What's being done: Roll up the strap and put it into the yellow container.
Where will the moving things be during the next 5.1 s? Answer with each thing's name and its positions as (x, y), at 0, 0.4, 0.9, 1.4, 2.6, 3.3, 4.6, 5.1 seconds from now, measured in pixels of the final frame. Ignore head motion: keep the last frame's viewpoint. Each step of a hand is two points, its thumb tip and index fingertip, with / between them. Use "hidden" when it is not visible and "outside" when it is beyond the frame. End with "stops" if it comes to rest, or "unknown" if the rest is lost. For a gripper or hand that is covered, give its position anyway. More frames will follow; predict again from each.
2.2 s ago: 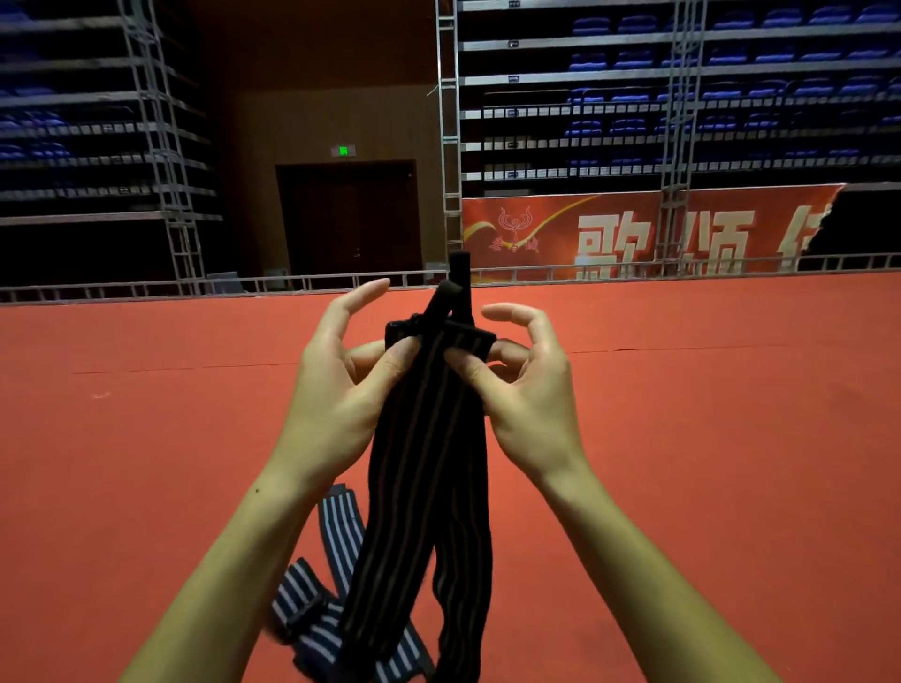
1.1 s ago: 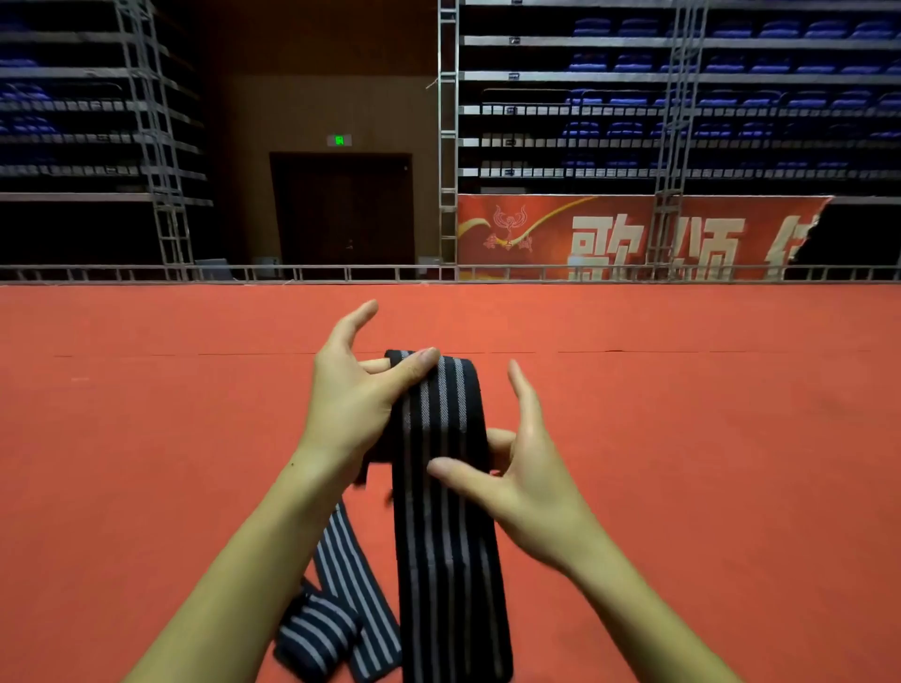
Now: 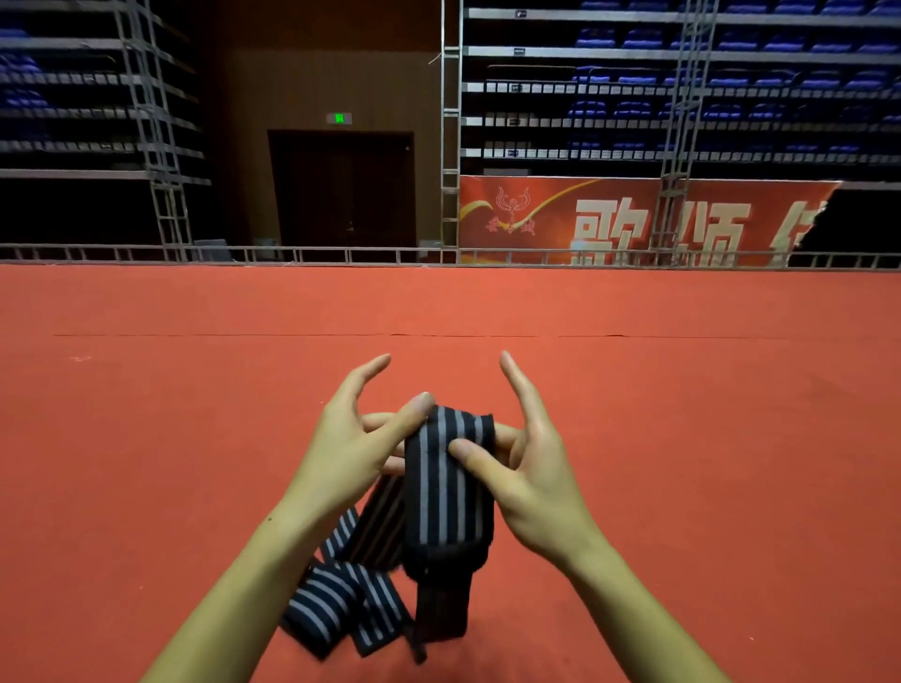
pair of black and grey striped straps: (448, 493) (463, 481) (467, 493) (449, 494) (452, 510) (458, 509) (450, 514) (460, 525)
left hand: (430, 399)/(398, 351) (441, 439)/(416, 351) (419, 432)/(394, 335) (453, 412)/(413, 326) (451, 403)/(436, 369) (460, 401)/(446, 370) (451, 421)/(449, 399) (470, 453)/(461, 411)
right hand: (459, 441)/(504, 351) (472, 412)/(500, 355) (488, 406)/(523, 346) (512, 395)/(526, 369) (494, 414)/(500, 322) (481, 409)/(501, 329) (482, 428)/(478, 390) unknown

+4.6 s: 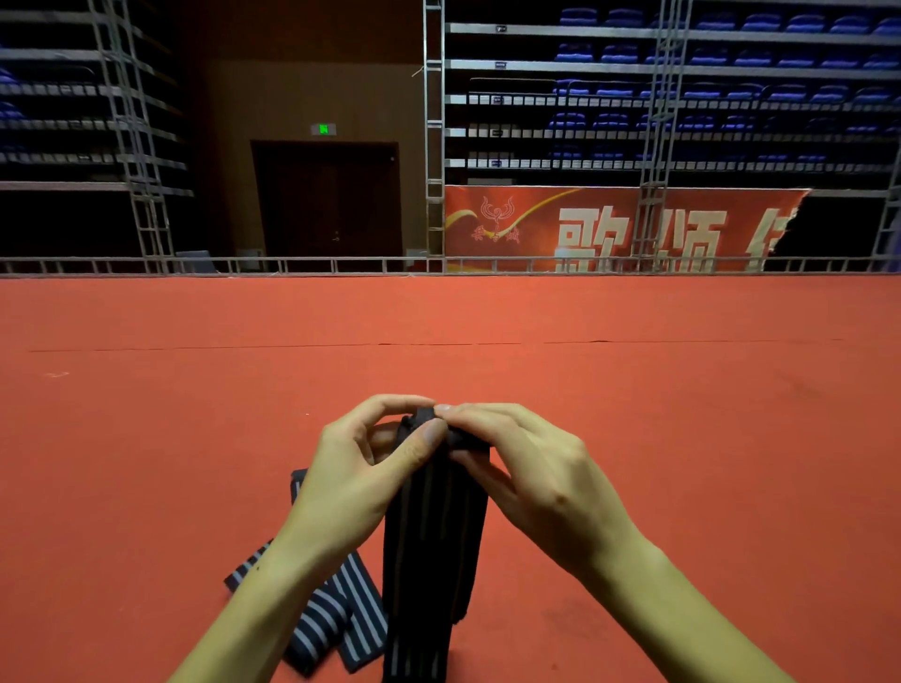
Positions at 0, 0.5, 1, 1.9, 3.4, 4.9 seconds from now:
pair of black and grey striped straps: (434, 524) (444, 534) (439, 521) (442, 542) (441, 536) (443, 520)
left hand: (433, 431)/(431, 409) (453, 462)/(444, 420) (453, 451)/(441, 406) (423, 418)/(433, 421) (441, 457)/(428, 406) (447, 468)/(426, 398)

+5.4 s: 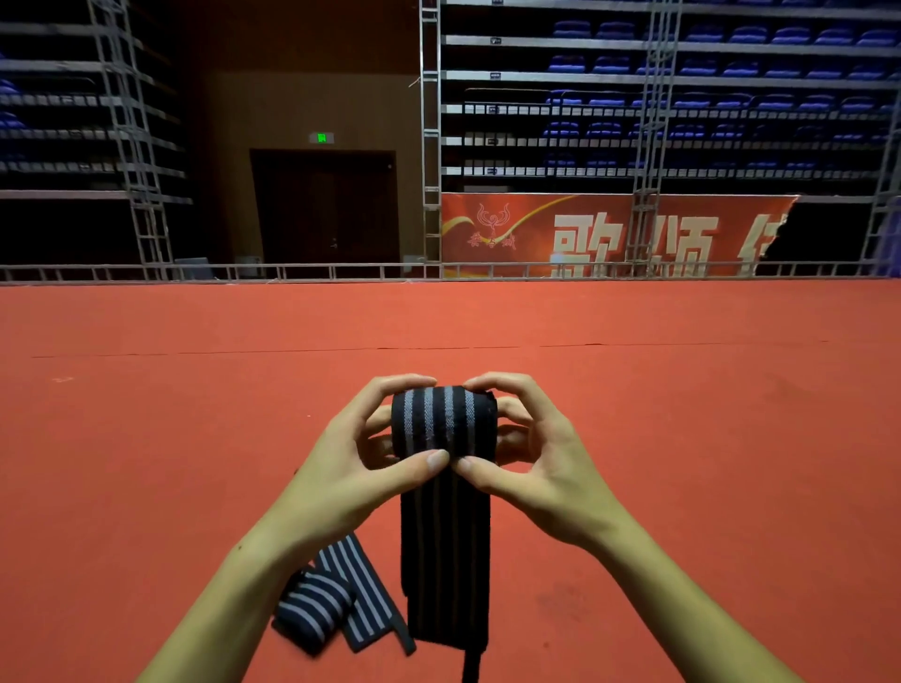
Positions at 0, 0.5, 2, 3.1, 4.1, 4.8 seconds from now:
pair of black and grey striped straps: (445, 486) (445, 477) (456, 458) (453, 447) (581, 483) outside
left hand: (438, 459)/(431, 389) (427, 435)/(432, 396) (436, 462)/(431, 396) (440, 468)/(425, 402) (556, 508)/(554, 434) outside
right hand: (463, 463)/(473, 390) (478, 459)/(478, 392) (482, 439)/(489, 388) (480, 446)/(481, 396) (582, 529)/(595, 428) outside

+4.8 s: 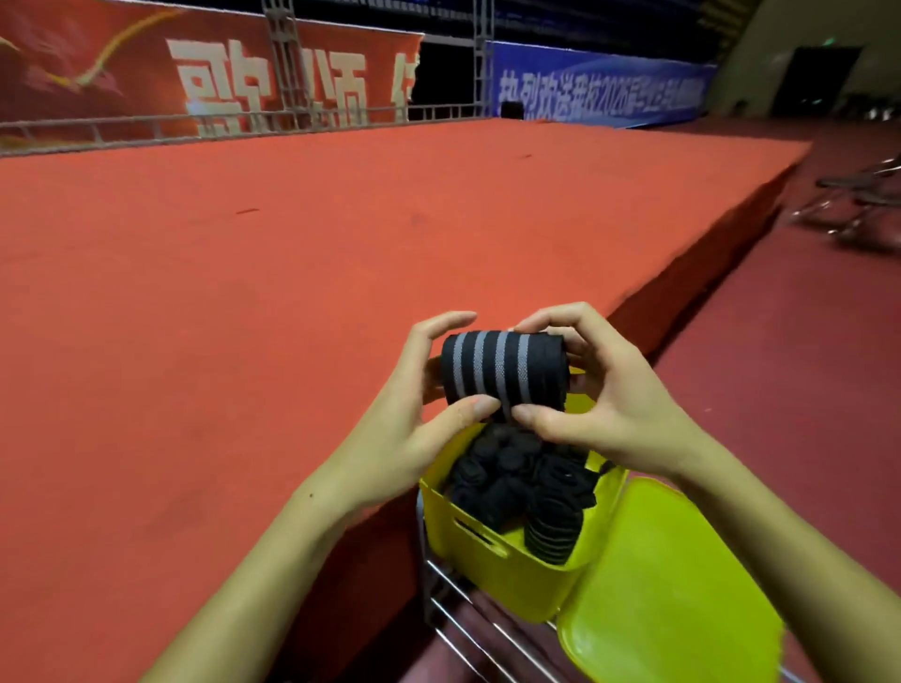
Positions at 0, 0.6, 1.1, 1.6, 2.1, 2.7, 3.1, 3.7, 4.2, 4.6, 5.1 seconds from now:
pair of black and grey striped straps: (504, 370) (538, 461) (515, 526) (524, 537) (521, 533) (514, 508) hidden hidden hidden hidden hidden
left hand: (484, 398)/(467, 324) (534, 490)/(514, 395) (485, 517)/(463, 422) (481, 513)/(459, 427) (481, 525)/(463, 432) (408, 448)/(387, 377) outside outside outside outside outside
right hand: (515, 412)/(526, 334) (558, 490)/(543, 435) (521, 567)/(503, 504) (537, 573)/(514, 514) (516, 559)/(498, 500) (472, 438)/(483, 394) (111, 483)/(119, 407) outside outside outside outside

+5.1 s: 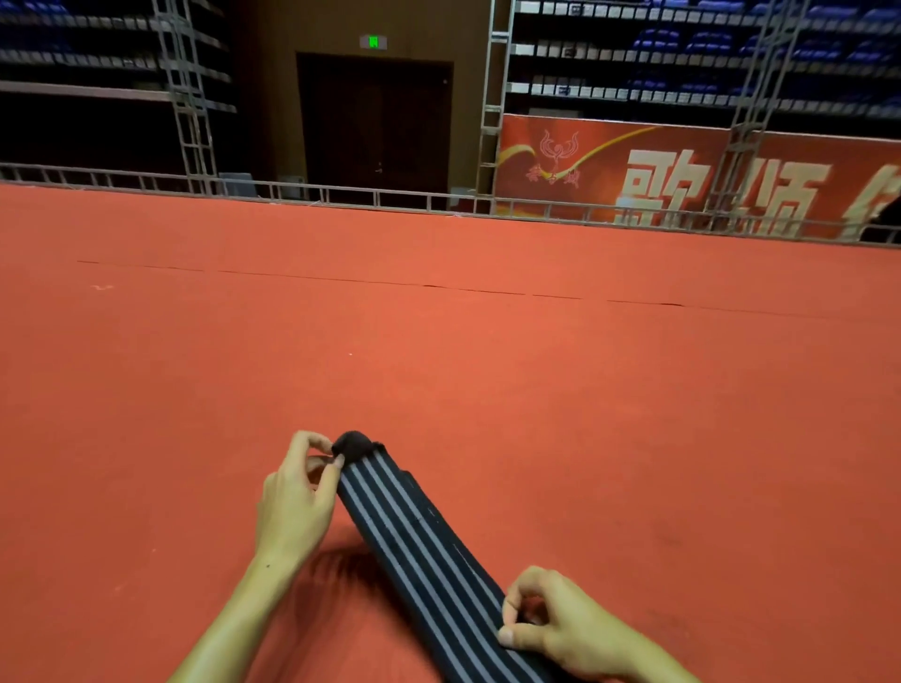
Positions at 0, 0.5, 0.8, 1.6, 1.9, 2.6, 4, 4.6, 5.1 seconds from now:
long black and grey striped strap: (429, 563) (471, 585) (487, 598) (534, 601) (549, 616) (599, 621) (490, 595) (517, 596) (536, 610)
short black and grey striped strap: (372, 501) (372, 501) (372, 501) (372, 501) (372, 501) (372, 501) (372, 501) (500, 632) (470, 617)
left hand: (338, 463)/(329, 456) (394, 485)/(372, 437) (456, 586)/(489, 501) (477, 575)/(482, 468) (553, 613)/(525, 501) (578, 630)/(624, 518) (424, 545)/(403, 458) (530, 657)/(496, 540) (535, 540)/(483, 427)
right hand: (495, 629)/(509, 621) (518, 602)/(530, 603) (507, 550)/(515, 557) (570, 578)/(557, 525) (562, 569)/(543, 520) (694, 619)/(641, 524) outside/(563, 613) (553, 591)/(553, 537) (582, 584)/(585, 508)

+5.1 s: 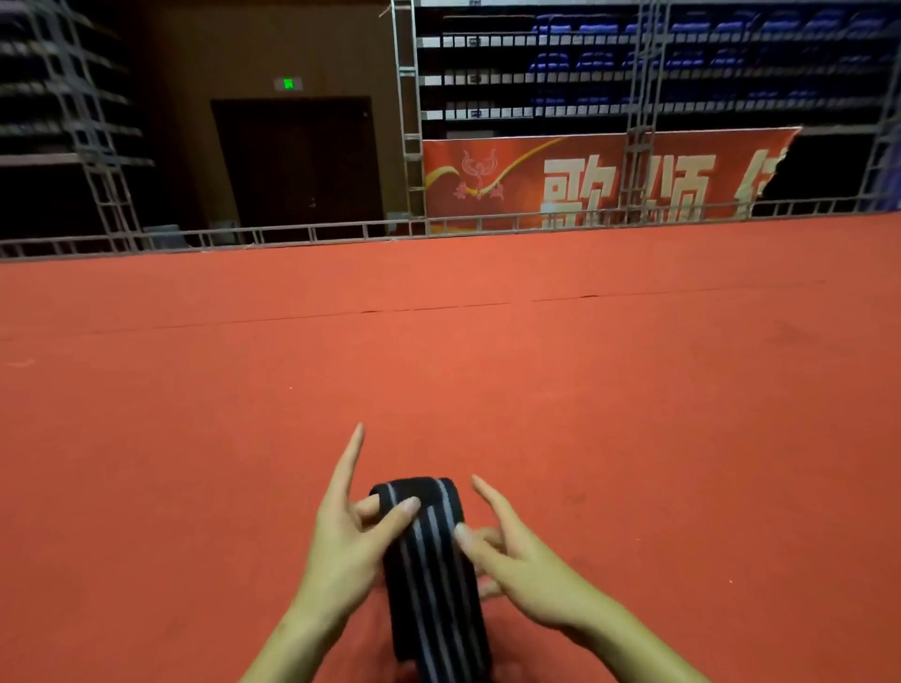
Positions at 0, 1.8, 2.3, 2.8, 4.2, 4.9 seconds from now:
long black and grey striped strap: (429, 563) (419, 561) (429, 560) (436, 545) (435, 553) (427, 573)
short black and grey striped strap: (408, 599) (444, 580) (457, 580) (450, 564) (482, 552) (478, 565)
right hand: (450, 529)/(468, 476) (436, 520)/(404, 453) (419, 482)/(424, 469) (469, 419)/(469, 412) (488, 447)/(494, 384) (487, 429)/(500, 387)

